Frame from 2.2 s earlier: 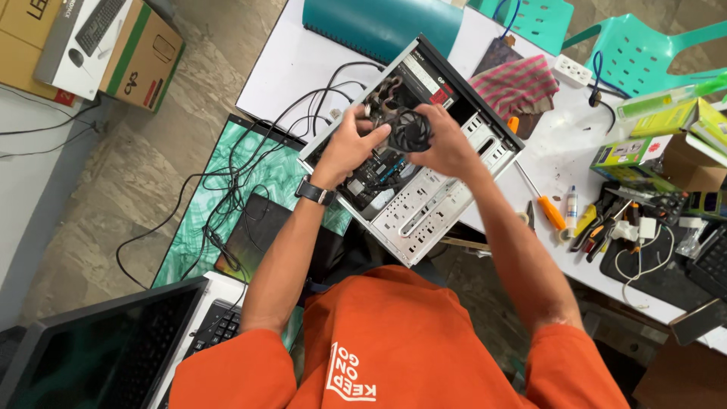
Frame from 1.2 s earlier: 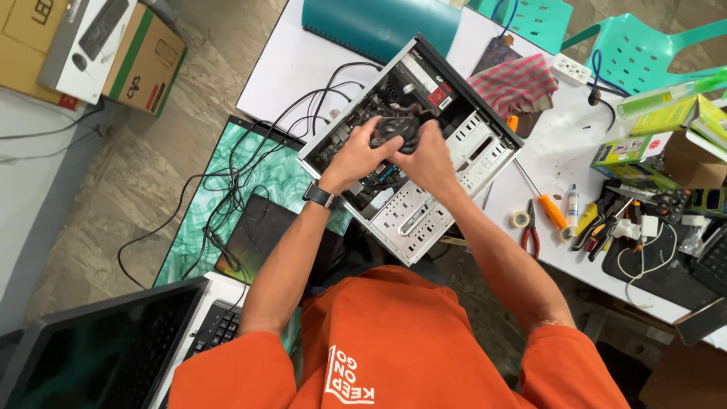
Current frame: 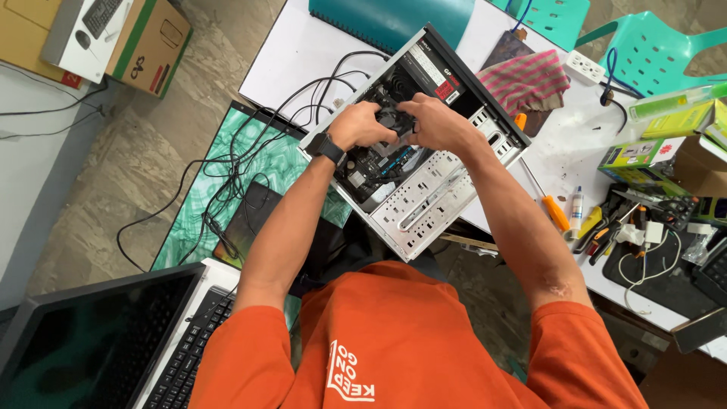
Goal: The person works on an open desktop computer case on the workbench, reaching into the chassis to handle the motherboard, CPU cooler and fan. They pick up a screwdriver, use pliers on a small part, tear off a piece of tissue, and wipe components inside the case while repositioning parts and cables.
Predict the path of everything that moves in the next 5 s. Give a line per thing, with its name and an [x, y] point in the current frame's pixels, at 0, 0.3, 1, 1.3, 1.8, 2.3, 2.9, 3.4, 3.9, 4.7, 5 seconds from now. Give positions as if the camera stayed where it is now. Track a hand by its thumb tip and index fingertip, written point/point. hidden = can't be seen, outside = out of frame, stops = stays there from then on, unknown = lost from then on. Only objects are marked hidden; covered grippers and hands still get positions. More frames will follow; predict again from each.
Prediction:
black CPU cooler fan: [393, 120] [394, 115] [384, 128] [383, 132] [383, 134] [372, 138] [368, 138] [370, 139] [371, 139] [370, 139] [380, 134]
left hand: [392, 144]/[377, 126] [392, 142]/[377, 122] [372, 137]/[375, 114] [323, 117]/[327, 102] [316, 122]/[320, 113] [318, 125]/[321, 115] [330, 125]/[327, 117] [333, 125]/[330, 117] stops
right hand: [406, 146]/[400, 108] [402, 142]/[400, 97] [406, 136]/[381, 104] [405, 139]/[382, 105] [405, 140]/[384, 106] [382, 154]/[366, 135] [381, 148]/[373, 142] [375, 151]/[369, 142] [374, 153]/[370, 147] [376, 154]/[368, 148] [392, 94]/[387, 86]

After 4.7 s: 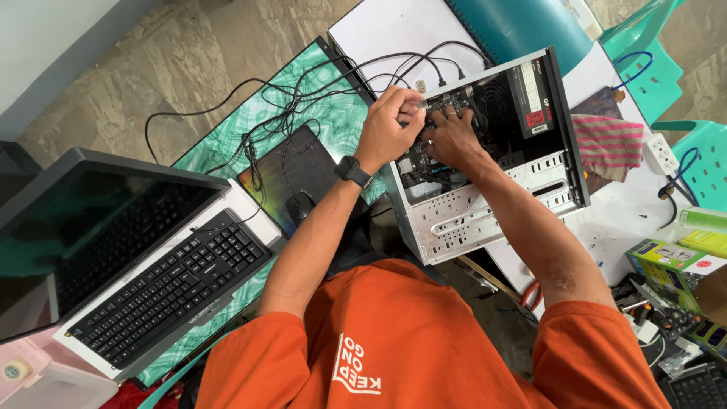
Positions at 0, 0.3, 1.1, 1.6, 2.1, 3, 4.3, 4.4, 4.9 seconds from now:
black CPU cooler fan: [443, 135] [462, 135] [475, 130] [466, 127] [467, 129] [470, 130] [463, 130] stops
left hand: [422, 110]/[421, 100] [425, 107]/[424, 101] [462, 117]/[468, 108] [467, 119]/[468, 117] [453, 137]/[470, 122] [456, 142]/[473, 124] [467, 130]/[466, 126] stops
right hand: [431, 151]/[426, 142] [479, 100]/[476, 90] [490, 142]/[482, 121] [522, 150]/[517, 135] [518, 154]/[517, 140] [513, 152]/[508, 144] stops

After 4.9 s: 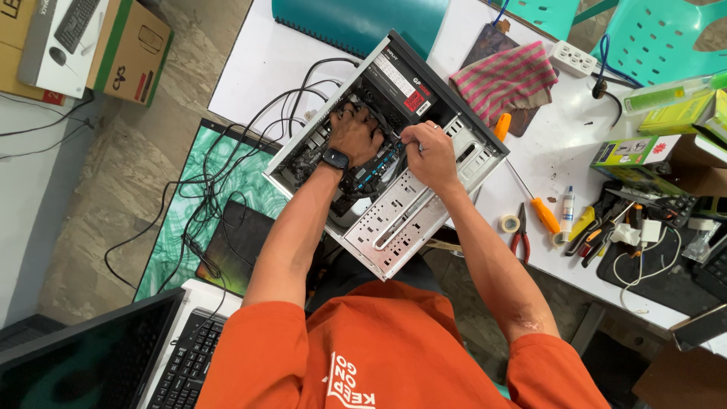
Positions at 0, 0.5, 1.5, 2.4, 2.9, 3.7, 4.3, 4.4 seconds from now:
right hand: [413, 140]/[404, 138] [413, 140]/[405, 137] [413, 138]/[406, 134] [414, 139]/[407, 136] [413, 140]/[406, 136] [400, 138]/[389, 135] [378, 135]/[378, 144] [377, 137]/[376, 143]

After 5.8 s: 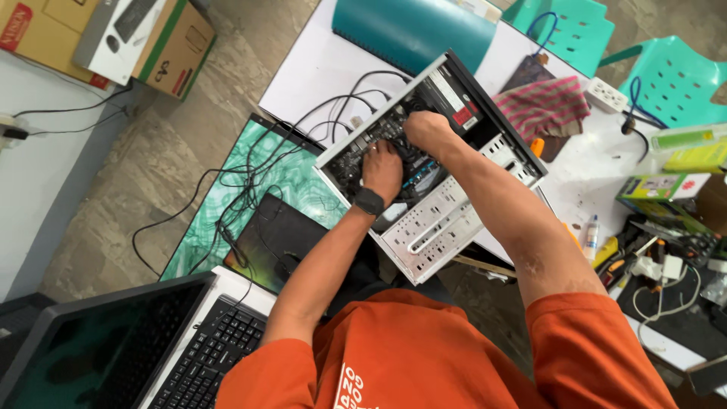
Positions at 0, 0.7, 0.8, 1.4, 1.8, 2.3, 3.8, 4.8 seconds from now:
left hand: [392, 157]/[389, 147] [392, 161]/[390, 154] [392, 160]/[390, 153] [393, 161]/[390, 151] [393, 161]/[389, 147] [398, 173]/[389, 151] [418, 142]/[417, 141] [398, 149]/[413, 142]
right hand: [410, 133]/[409, 136] [405, 132]/[408, 136] [406, 129]/[405, 128] [393, 116]/[391, 113] [399, 118]/[400, 120] [429, 152]/[429, 156] [440, 149]/[431, 143] [430, 147]/[428, 147]

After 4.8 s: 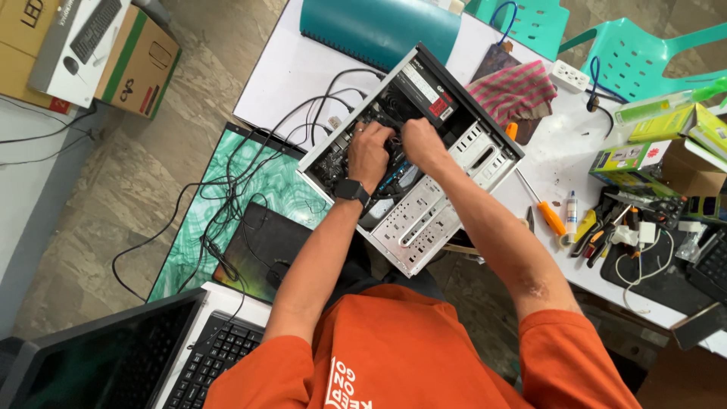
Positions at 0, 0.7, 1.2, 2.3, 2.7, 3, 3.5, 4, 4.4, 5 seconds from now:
left hand: [377, 143]/[391, 134] [386, 133]/[377, 127] [393, 135]/[390, 134] [402, 143]/[402, 140] [390, 168]/[408, 153] [398, 146]/[406, 137] [396, 146]/[402, 135] [387, 208]/[391, 197] [404, 203]/[398, 196] [389, 179]/[384, 165]
right hand: [408, 138]/[406, 139] [392, 144]/[387, 125] [396, 136]/[397, 129] [407, 148]/[407, 144] [426, 143]/[415, 144] [425, 141]/[424, 146] [412, 139]/[412, 143] [415, 138]/[422, 141] [405, 125]/[412, 126] [396, 126]/[397, 125]

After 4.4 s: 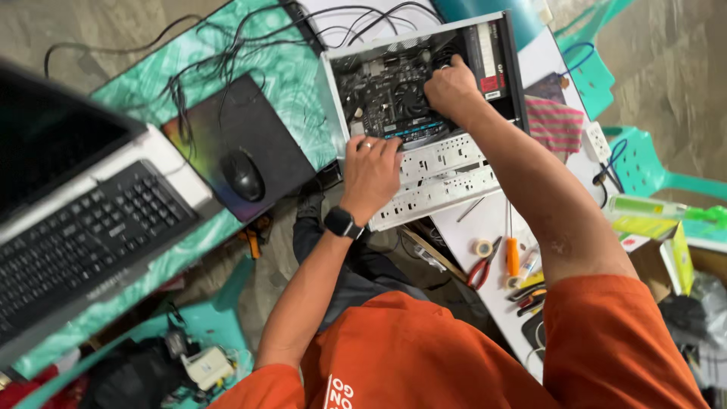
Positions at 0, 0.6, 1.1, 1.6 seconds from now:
left hand: [400, 156]/[399, 145] [397, 128]/[400, 112] [399, 125]/[397, 115] [399, 127]/[393, 116]
right hand: [436, 94]/[441, 99] [427, 90]/[427, 91] [430, 87]/[431, 90] [433, 93]/[434, 95]

